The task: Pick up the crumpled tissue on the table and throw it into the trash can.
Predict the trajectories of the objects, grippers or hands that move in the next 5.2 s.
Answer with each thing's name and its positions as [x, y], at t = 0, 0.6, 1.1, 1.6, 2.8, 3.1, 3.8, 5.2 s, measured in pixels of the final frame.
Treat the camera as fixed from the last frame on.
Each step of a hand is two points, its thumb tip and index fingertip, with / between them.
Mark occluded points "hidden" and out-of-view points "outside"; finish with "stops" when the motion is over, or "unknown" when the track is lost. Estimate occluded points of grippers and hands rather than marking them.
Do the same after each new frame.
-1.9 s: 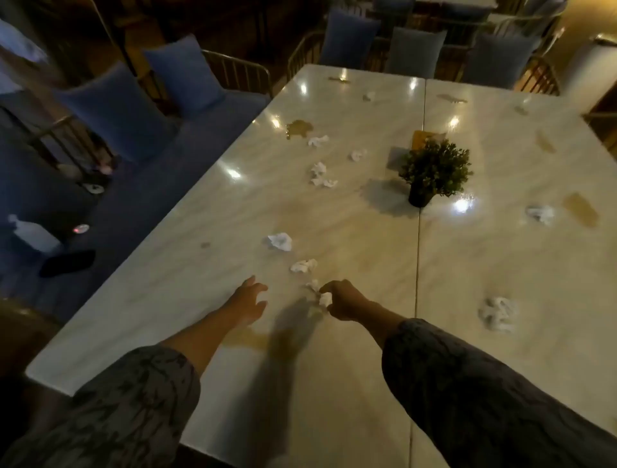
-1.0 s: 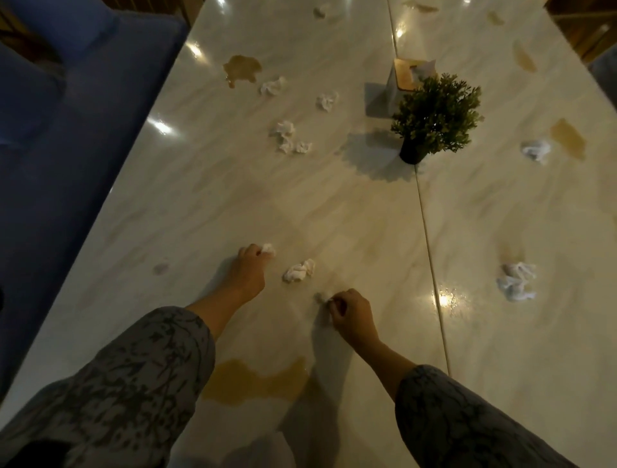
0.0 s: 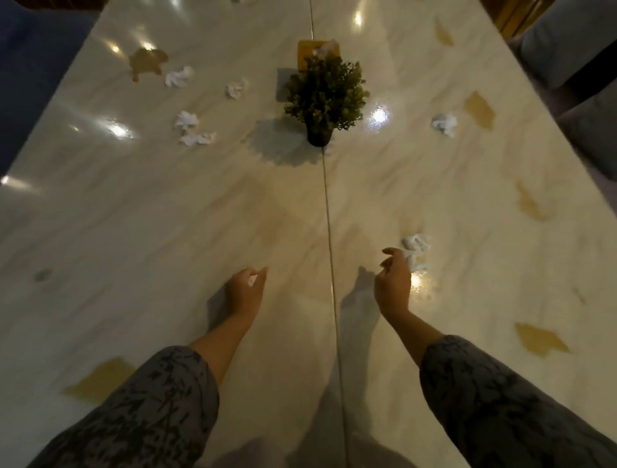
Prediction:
crumpled white tissue: [253, 280] [323, 287] [333, 302] [315, 321] hidden hidden hidden hidden
crumpled white tissue: [415, 252] hidden hidden hidden hidden hidden hidden outside
left hand: [265, 269]/[259, 286] [334, 275]/[333, 285] [341, 302]/[346, 296] [332, 316]/[337, 318] outside outside outside outside
right hand: [388, 271]/[384, 253] [403, 296]/[402, 266] [428, 306]/[424, 317] [394, 322]/[378, 336] outside outside outside outside

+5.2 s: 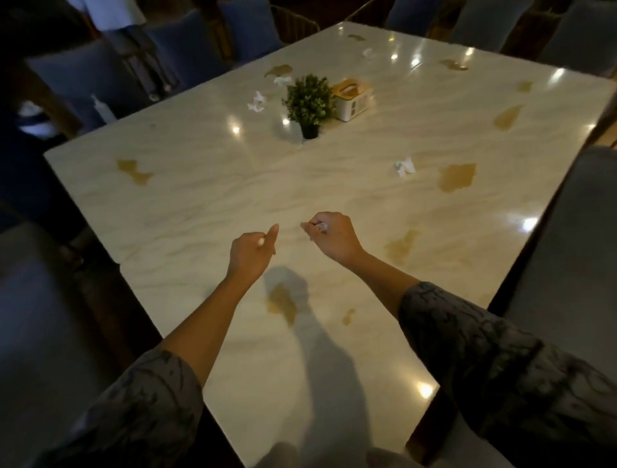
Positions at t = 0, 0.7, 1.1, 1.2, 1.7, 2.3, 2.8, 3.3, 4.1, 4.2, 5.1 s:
crumpled white tissue: [322, 227] [261, 229] [273, 200] [287, 194] [364, 147] [412, 127] [421, 133] [428, 136] [436, 132] [437, 128] hidden
crumpled white tissue: [405, 167] [405, 167] [405, 167] [405, 167] [405, 167] [405, 167] [405, 167] [404, 166] [418, 143] [421, 135] [473, 91]
left hand: [274, 222]/[274, 255] [227, 244]/[240, 264] [223, 215]/[235, 244] [240, 209]/[251, 239] [321, 152]/[341, 178] [370, 149]/[362, 144] [401, 157]/[393, 154] [412, 165]/[399, 163] [421, 131]/[429, 144] [426, 118]/[435, 138] [479, 77]/[479, 90]
right hand: [303, 224]/[310, 236] [243, 234]/[253, 242] [256, 205]/[263, 211] [269, 198]/[277, 205] [350, 149]/[358, 157] [407, 131]/[402, 135] [432, 135]/[427, 139] [428, 139]/[424, 141] [433, 134]/[430, 137] [435, 130]/[432, 133] [487, 76]/[479, 80]

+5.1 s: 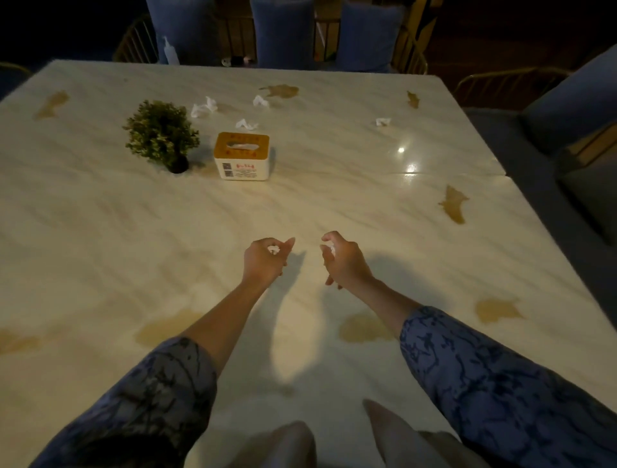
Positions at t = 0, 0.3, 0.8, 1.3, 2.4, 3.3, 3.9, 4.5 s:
crumpled white tissue: [274, 249] [305, 240] [315, 241] hidden hidden hidden hidden hidden
left hand: [294, 238]/[286, 254] [324, 235]/[314, 244] [338, 228]/[318, 254] [403, 243]/[400, 228] [492, 251]/[483, 256] [561, 256]/[551, 253] [567, 239]/[564, 236] [568, 188]/[563, 186]
right hand: [324, 245]/[322, 242] [344, 236]/[358, 254] [371, 224]/[377, 246] [470, 223]/[472, 243] [523, 246]/[527, 258] [575, 228]/[565, 233] [576, 215]/[569, 220] [587, 172]/[580, 177]

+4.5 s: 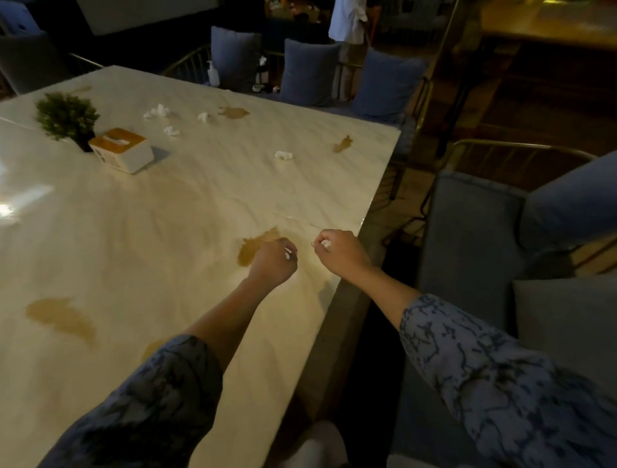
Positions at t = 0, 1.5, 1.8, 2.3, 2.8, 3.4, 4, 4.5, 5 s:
crumpled white tissue: [283, 155] [283, 155] [283, 155] [283, 155] [292, 161] [315, 128] [316, 116] [322, 109] [336, 92]
left hand: [290, 253]/[295, 251] [338, 143]/[329, 145] [325, 151]/[317, 148] [292, 152]/[281, 151] [295, 157]/[292, 159] [322, 123]/[319, 121] [322, 106]/[318, 112] [328, 101]/[322, 104] [334, 81]/[344, 86]
right hand: [314, 243]/[314, 248] [353, 130]/[351, 135] [339, 127]/[338, 131] [304, 132]/[303, 137] [302, 138]/[301, 143] [328, 115]/[327, 119] [333, 104]/[331, 108] [330, 91]/[327, 94] [329, 79]/[333, 85]

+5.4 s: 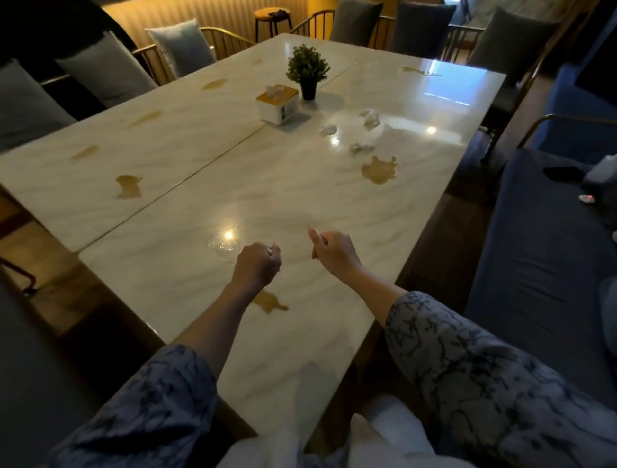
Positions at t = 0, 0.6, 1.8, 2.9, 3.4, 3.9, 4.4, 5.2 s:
crumpled white tissue: [362, 148] [362, 148] [362, 148] [358, 147] [352, 157] [371, 116] [366, 127] hidden
crumpled white tissue: [329, 130] [329, 130] [329, 130] [329, 130] [329, 130] [329, 130] [326, 130] [355, 131]
left hand: [275, 243]/[275, 271] [315, 207]/[312, 196] [341, 165]/[342, 178] [350, 148]/[347, 149] [350, 158]/[344, 160] [368, 132]/[360, 134] [346, 123]/[335, 118] [362, 126]/[361, 123]
right hand: [310, 227]/[313, 260] [346, 193]/[340, 195] [357, 157]/[358, 161] [374, 138]/[362, 137] [370, 148]/[357, 147] [379, 111]/[383, 106] [373, 118]/[364, 117] [375, 107]/[364, 102]

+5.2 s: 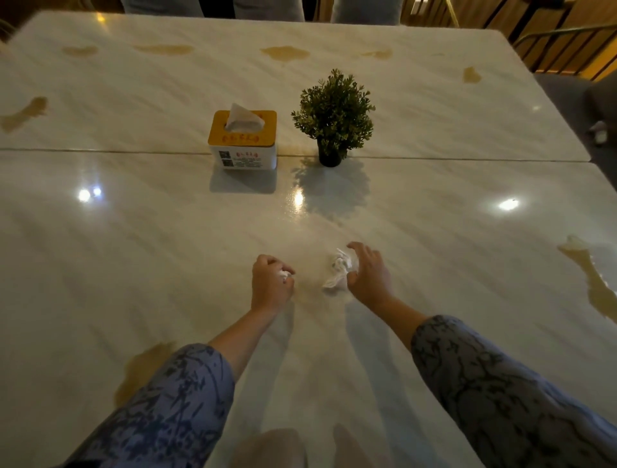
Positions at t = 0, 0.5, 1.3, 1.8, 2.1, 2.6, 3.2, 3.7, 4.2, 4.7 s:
crumpled white tissue: [284, 275] [276, 302] [265, 328] [447, 385] outside outside outside outside outside outside
large crumpled white tissue: [341, 268] [336, 310] [348, 335] [526, 418] outside outside outside outside outside outside
left hand: [283, 282]/[291, 277] [294, 305]/[282, 304] [279, 343]/[280, 336] [496, 406]/[471, 434] outside outside outside outside outside outside
right hand: [355, 274]/[349, 247] [334, 319]/[333, 312] [326, 348]/[332, 364] [567, 446]/outside outside outside outside outside outside outside

